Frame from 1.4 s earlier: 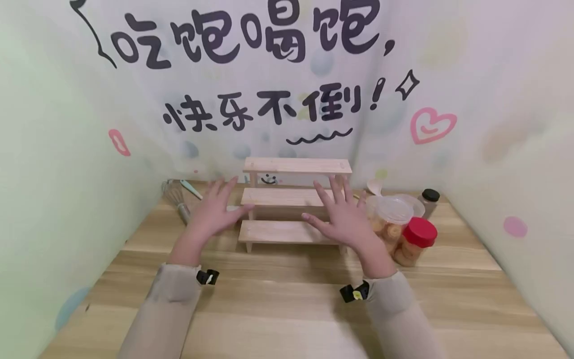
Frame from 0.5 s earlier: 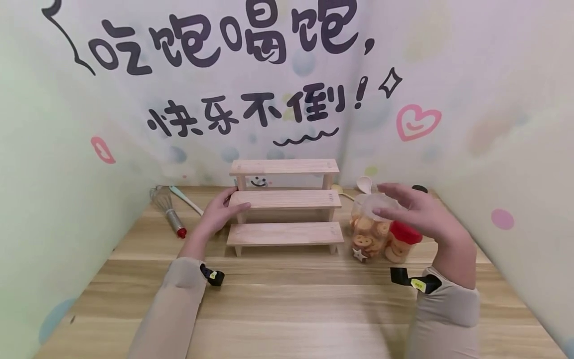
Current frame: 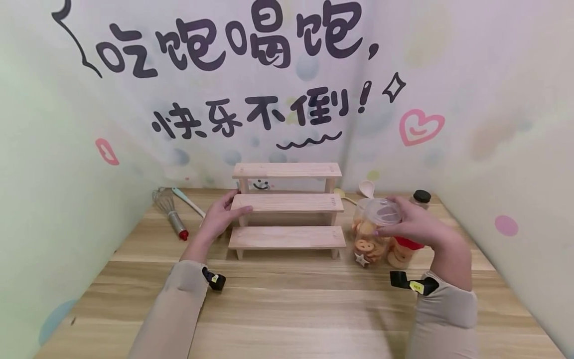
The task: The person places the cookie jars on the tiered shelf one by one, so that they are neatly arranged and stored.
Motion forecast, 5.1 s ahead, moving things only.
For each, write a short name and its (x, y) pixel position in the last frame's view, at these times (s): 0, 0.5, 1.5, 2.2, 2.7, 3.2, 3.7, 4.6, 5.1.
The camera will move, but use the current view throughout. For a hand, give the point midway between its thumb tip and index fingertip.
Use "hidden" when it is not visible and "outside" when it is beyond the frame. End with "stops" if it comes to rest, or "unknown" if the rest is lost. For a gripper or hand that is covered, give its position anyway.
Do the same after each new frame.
tall clear cookie jar with star: (374, 231) (373, 222) (347, 173) (301, 161) (284, 160) (282, 156) (279, 150) (277, 141) (275, 141)
right hand: (377, 215) (377, 208) (361, 165) (305, 154) (282, 156) (281, 158) (279, 161) stops

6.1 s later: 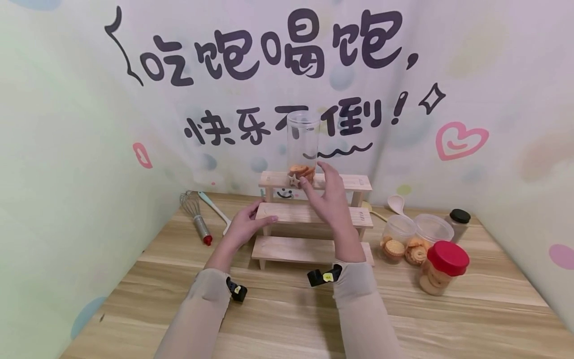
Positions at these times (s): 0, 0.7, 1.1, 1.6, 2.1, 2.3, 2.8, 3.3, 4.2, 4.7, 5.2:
red-lidded cookie jar: (441, 268) (441, 268) (441, 268) (442, 268) (440, 268) (439, 269) (435, 272) (433, 271) (416, 266) (400, 263) (362, 267)
right hand: (309, 171) (353, 192) (437, 231) (440, 259) (438, 267) (437, 268) (432, 271) (430, 270) (414, 267) (395, 259) (358, 264)

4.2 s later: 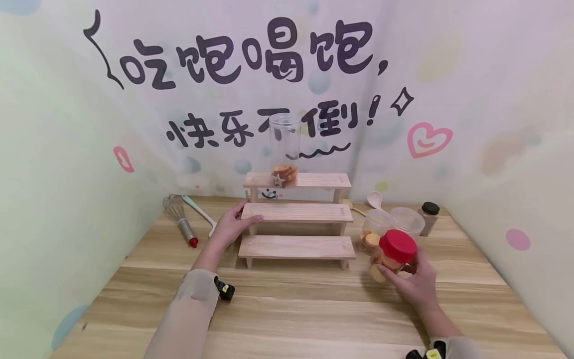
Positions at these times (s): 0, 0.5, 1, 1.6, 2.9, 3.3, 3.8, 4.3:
red-lidded cookie jar: (392, 255) (376, 252) (342, 257) (321, 226) (340, 168) (336, 172) (329, 173) (325, 171)
right hand: (390, 256) (372, 249) (339, 255) (318, 225) (338, 165) (334, 170) (328, 171) (325, 173)

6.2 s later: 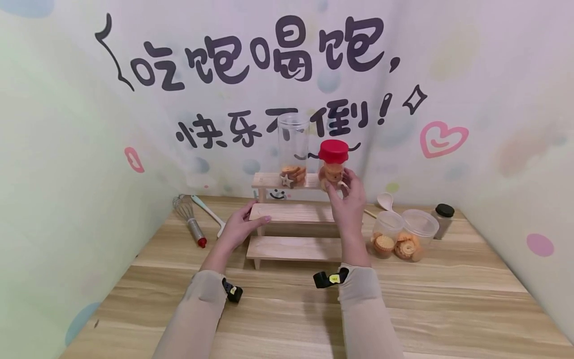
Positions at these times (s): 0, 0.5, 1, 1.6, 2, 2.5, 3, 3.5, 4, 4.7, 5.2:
small clear cookie jar: (386, 235) (386, 235) (386, 235) (386, 235) (386, 235) (386, 235) (386, 235) (386, 235) (380, 249) (378, 246) (378, 244)
right hand: (334, 174) (333, 175) (333, 176) (336, 174) (342, 164) (346, 167) (360, 197) (373, 229) (376, 239) (370, 250) (373, 248)

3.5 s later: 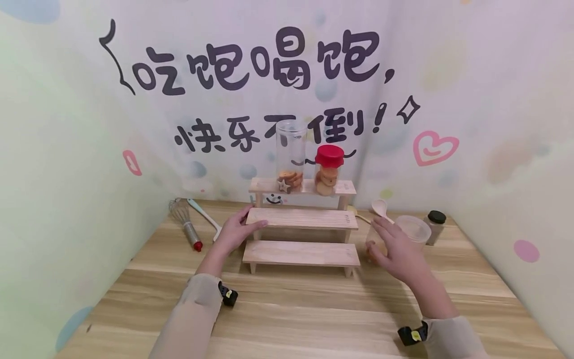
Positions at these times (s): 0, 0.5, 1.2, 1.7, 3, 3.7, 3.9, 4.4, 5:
small clear cookie jar: (377, 244) (375, 250) (373, 248) (373, 247) (304, 252) (282, 248) (284, 247) (287, 222) (296, 206)
right hand: (368, 233) (371, 243) (365, 255) (368, 252) (299, 256) (278, 251) (279, 249) (284, 226) (291, 214)

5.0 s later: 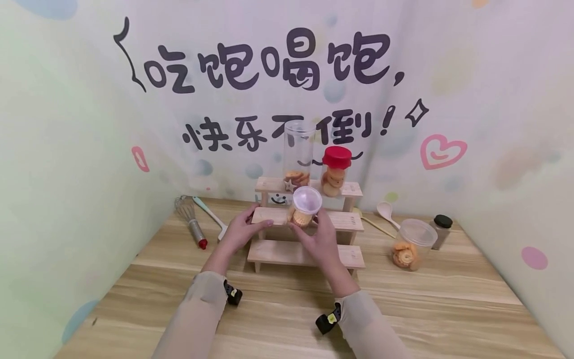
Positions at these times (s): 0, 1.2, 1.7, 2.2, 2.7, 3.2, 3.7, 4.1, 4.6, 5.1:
right hand: (297, 214) (299, 212) (299, 211) (297, 212) (299, 211) (298, 210) (305, 203) (318, 196) (360, 205) (418, 219)

